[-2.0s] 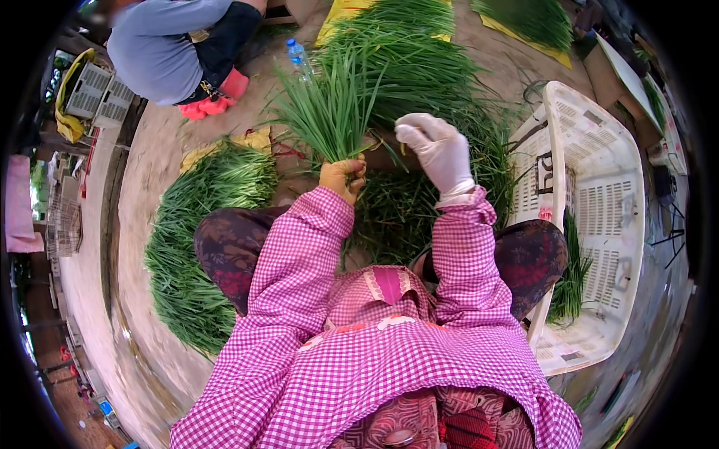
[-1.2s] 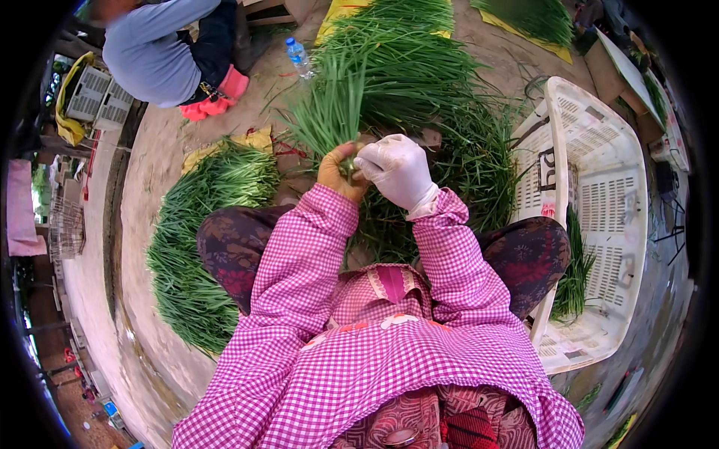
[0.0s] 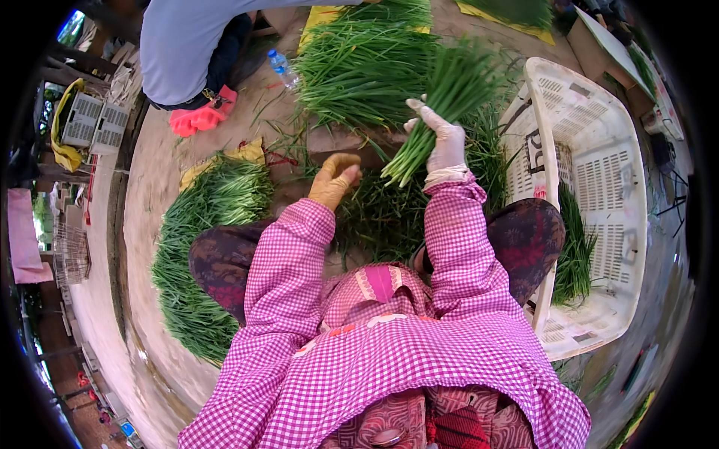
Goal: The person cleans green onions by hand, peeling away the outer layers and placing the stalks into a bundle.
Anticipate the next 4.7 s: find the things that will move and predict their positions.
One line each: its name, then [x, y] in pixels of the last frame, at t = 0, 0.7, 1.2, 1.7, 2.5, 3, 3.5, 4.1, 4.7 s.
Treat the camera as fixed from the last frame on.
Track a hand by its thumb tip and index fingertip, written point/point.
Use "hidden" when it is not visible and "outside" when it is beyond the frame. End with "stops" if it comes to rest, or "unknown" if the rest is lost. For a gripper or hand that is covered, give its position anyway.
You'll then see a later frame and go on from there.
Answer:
bunch of green onions: [447, 107] [283, 125] [273, 127] [286, 122] [348, 117] [380, 123] [362, 124] stops
left hand: [356, 166]/[355, 160] [319, 151]/[323, 127] [312, 148]/[308, 126] [325, 155]/[326, 136] [369, 180]/[375, 173] [386, 191]/[384, 185] [375, 182]/[372, 176] stops
right hand: [423, 104]/[421, 106] [370, 137]/[367, 155] [342, 176]/[347, 191] [374, 137]/[368, 140] [447, 89]/[445, 83] [406, 99]/[409, 80] [461, 81]/[457, 80] [368, 134]/[375, 126] [464, 90]/[459, 84]

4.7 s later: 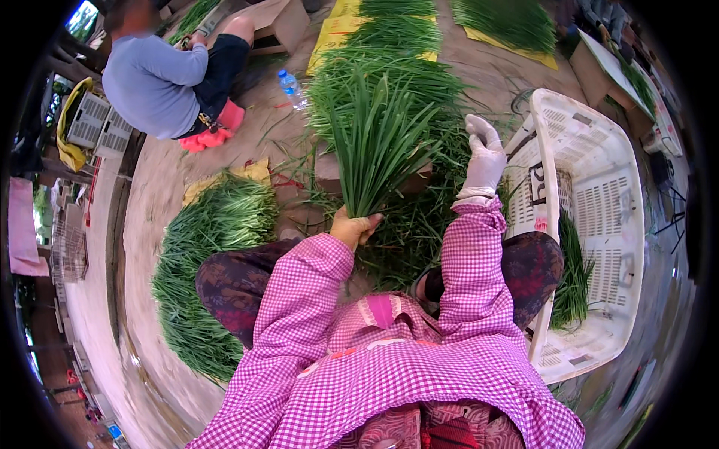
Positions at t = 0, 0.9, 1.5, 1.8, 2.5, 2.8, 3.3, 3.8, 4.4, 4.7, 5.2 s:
bunch of green onions: [366, 157] [372, 148] [381, 134] [391, 140] [402, 145] [406, 149] [409, 153] [409, 152] [407, 152] [407, 152] [411, 157]
left hand: [381, 216]/[376, 208] [386, 210]/[386, 198] [398, 200]/[400, 191] [405, 203]/[407, 193] [412, 214]/[413, 199] [412, 216]/[414, 202] [414, 226]/[419, 209] [415, 224]/[418, 208] [412, 220]/[414, 208] [410, 221]/[413, 208] [416, 224]/[418, 211]
right hand: [472, 125]/[468, 119] [489, 62]/[480, 75] [494, 77]/[493, 84] [496, 79]/[500, 79] [441, 120]/[447, 119] [491, 82]/[490, 78] [438, 130]/[440, 111] [432, 130]/[435, 123] [498, 88]/[502, 92] [486, 79]/[489, 77] [475, 80]/[479, 91]

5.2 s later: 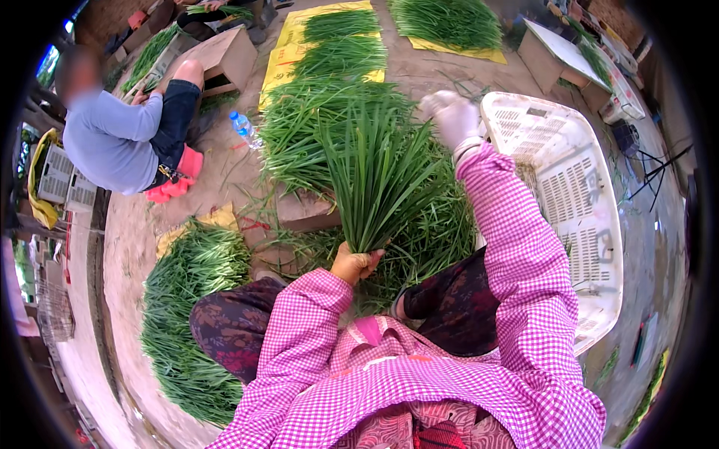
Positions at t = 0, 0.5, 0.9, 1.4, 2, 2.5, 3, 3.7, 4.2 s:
bunch of green onions: [368, 186] [374, 187] [372, 189] [371, 189] [367, 182] [371, 184] [342, 176] [366, 159] [354, 169]
left hand: [383, 252]/[384, 239] [386, 256]/[389, 243] [387, 256]/[388, 243] [386, 255]/[388, 240] [379, 247]/[377, 233] [380, 243]/[375, 232] [366, 232]/[365, 224] [385, 234]/[357, 213] [381, 245]/[391, 227]
right hand: [422, 99]/[427, 109] [409, 124]/[400, 106] [419, 111]/[423, 114] [395, 149]/[386, 135] [425, 103]/[426, 110] [387, 143]/[391, 134] [435, 117]/[441, 114] [351, 187]/[350, 182] [350, 182]/[333, 174]

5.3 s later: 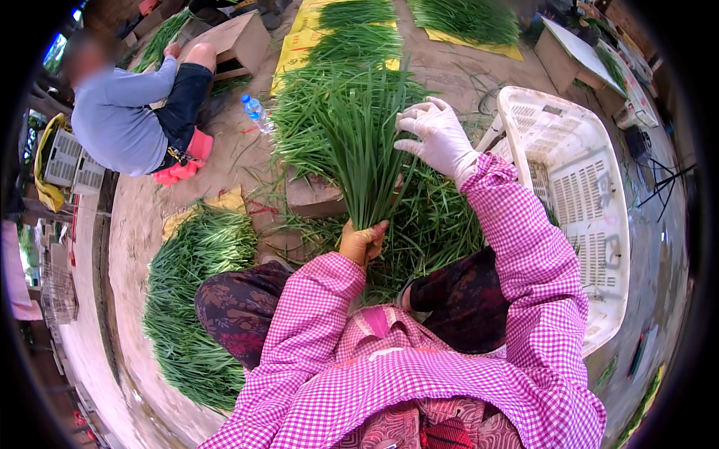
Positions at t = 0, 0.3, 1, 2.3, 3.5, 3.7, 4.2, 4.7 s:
bunch of green onions: [365, 163] [365, 163] [357, 159] [364, 159] [382, 164] [397, 165] [396, 176] [390, 176]
left hand: [385, 221]/[378, 219] [383, 222]/[377, 222] [374, 219]/[371, 221] [374, 227]/[377, 221] [390, 233]/[384, 218] [394, 233]/[384, 214] [384, 238]/[373, 213] [380, 235]/[370, 209]
right hand: [401, 144]/[402, 126] [394, 153]/[401, 139] [453, 93]/[455, 89] [444, 101]/[443, 102] [447, 105]/[453, 105] [482, 83]/[484, 86] [416, 125]/[420, 116] [406, 123]/[415, 125]

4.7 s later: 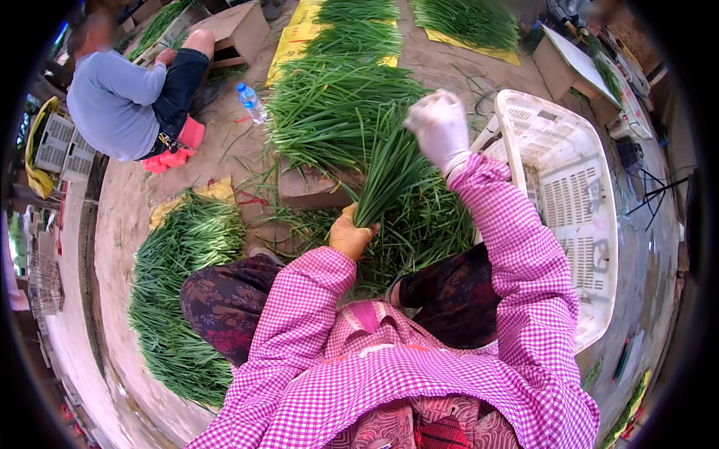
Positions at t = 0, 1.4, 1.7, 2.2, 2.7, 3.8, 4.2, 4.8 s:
bunch of green onions: [388, 171] [369, 156] [367, 153] [354, 160] [334, 154] [192, 334] [192, 334] hidden
left hand: [375, 229]/[365, 203] [350, 213]/[336, 194] [323, 209]/[318, 183] [296, 211]/[299, 184] [311, 206]/[296, 182] [217, 304]/[226, 301] [215, 328]/[231, 328] [284, 138]/[275, 112]
right hand: [409, 118]/[417, 121] [409, 137]/[405, 123] [445, 99]/[444, 101] [409, 153]/[414, 141] [483, 90]/[473, 86] [432, 149]/[430, 157] [418, 159]/[416, 165] [367, 194]/[369, 197]

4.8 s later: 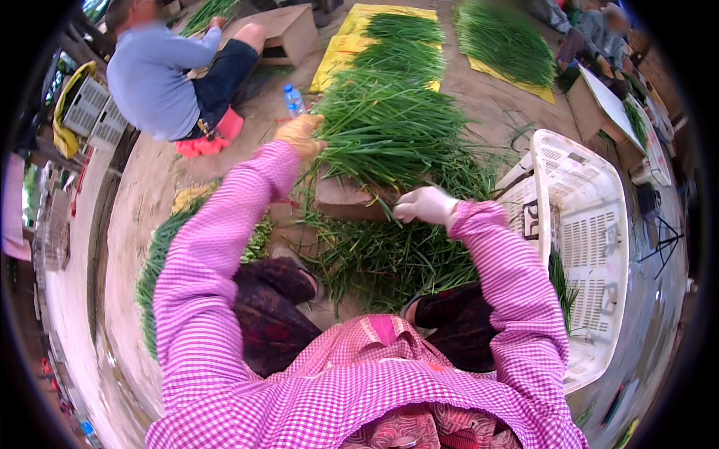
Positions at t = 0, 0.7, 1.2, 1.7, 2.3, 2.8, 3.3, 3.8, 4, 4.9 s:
bunch of untrimmed green onions: [388, 155] [398, 157] [411, 165] [419, 165] [435, 113] [376, 140] [436, 145] [342, 125] [319, 141] [296, 136]
loose green onion leaf: hidden hidden hidden hidden hidden hidden hidden hidden [396, 183] [444, 217]
left hand: [325, 146]/[319, 118] [363, 179]/[344, 163] [387, 180]/[363, 159] [404, 204]/[381, 178] [415, 179]/[400, 143] [392, 177]/[387, 149] [419, 200]/[414, 136] [328, 99]/[336, 87] [305, 111]/[315, 97] [243, 108]/[254, 112]
right hand: [399, 212]/[399, 215] [393, 193]/[380, 201] [417, 190]/[403, 196] [414, 191]/[410, 200] [419, 155]/[416, 142] [392, 167]/[393, 155] [395, 183]/[392, 177] [377, 199]/[372, 180] [380, 196]/[374, 203] [465, 175]/[447, 183]

